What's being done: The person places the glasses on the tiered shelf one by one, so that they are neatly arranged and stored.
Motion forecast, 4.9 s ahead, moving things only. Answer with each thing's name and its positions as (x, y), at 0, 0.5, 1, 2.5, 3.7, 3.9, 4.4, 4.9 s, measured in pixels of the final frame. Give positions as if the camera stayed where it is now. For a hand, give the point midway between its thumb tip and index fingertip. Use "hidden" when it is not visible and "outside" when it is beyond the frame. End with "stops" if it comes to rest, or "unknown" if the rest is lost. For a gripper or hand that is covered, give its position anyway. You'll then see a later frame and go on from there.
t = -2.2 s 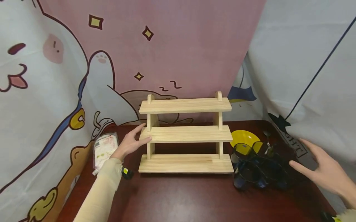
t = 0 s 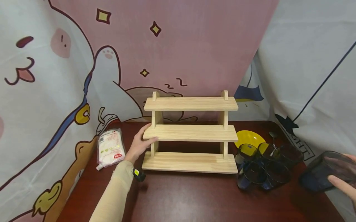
purple translucent glass: (308, 168) (296, 147) (251, 127) (187, 94) (179, 90) stops

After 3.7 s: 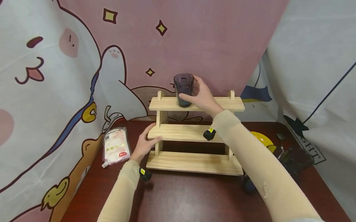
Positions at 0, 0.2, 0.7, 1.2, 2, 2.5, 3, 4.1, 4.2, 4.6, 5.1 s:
purple translucent glass: (282, 181) (282, 181) (282, 181) (282, 181) (282, 181) (282, 181) (282, 181) (286, 183) (288, 184) (294, 191) (318, 190)
right hand: (190, 84) (196, 87) (217, 94) (243, 106) (282, 145) (294, 164) (292, 171) (286, 176) (288, 177) (296, 180) (318, 175)

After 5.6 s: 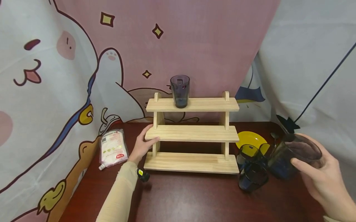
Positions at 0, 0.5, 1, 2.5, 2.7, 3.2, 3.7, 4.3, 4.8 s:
purple translucent glass: (293, 157) (252, 128) (226, 107) (210, 91) stops
right hand: (298, 146) (256, 121) (230, 99) (213, 80) (214, 79) (217, 80) (226, 87) (242, 101) (257, 122)

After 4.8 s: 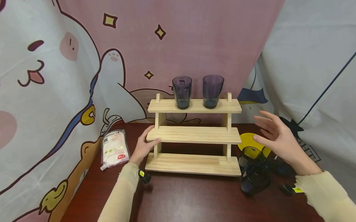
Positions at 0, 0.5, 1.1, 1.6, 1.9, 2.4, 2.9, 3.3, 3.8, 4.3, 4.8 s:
smoky gray glass: (255, 180) (255, 180) (255, 180) (255, 180) (255, 180) (257, 181) (259, 188) (257, 183) (237, 167) (214, 142) (198, 130)
right hand: (260, 124) (273, 150) (275, 172) (268, 178) (263, 179) (262, 179) (263, 183) (261, 179) (241, 161) (218, 137) (201, 125)

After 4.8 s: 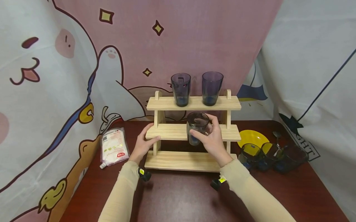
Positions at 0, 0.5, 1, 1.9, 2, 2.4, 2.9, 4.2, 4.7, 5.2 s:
smoky gray glass: (197, 128) (188, 123) (184, 120) stops
right hand: (201, 122) (191, 117) (187, 113) (192, 116) (194, 118) (203, 126) (228, 138) (305, 149) (297, 152) (299, 154)

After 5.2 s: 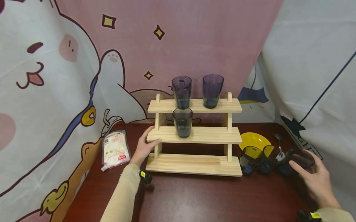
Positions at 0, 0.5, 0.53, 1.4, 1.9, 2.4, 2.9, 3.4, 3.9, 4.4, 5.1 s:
smoky gray glass: (296, 163) (301, 166) (301, 166) (311, 156) (278, 142) (244, 131) (221, 127) (215, 125) (214, 123) stops
right hand: (302, 156) (307, 159) (308, 159) (318, 147) (284, 133) (248, 123) (223, 120) (217, 117) (215, 115) (216, 114) (237, 123)

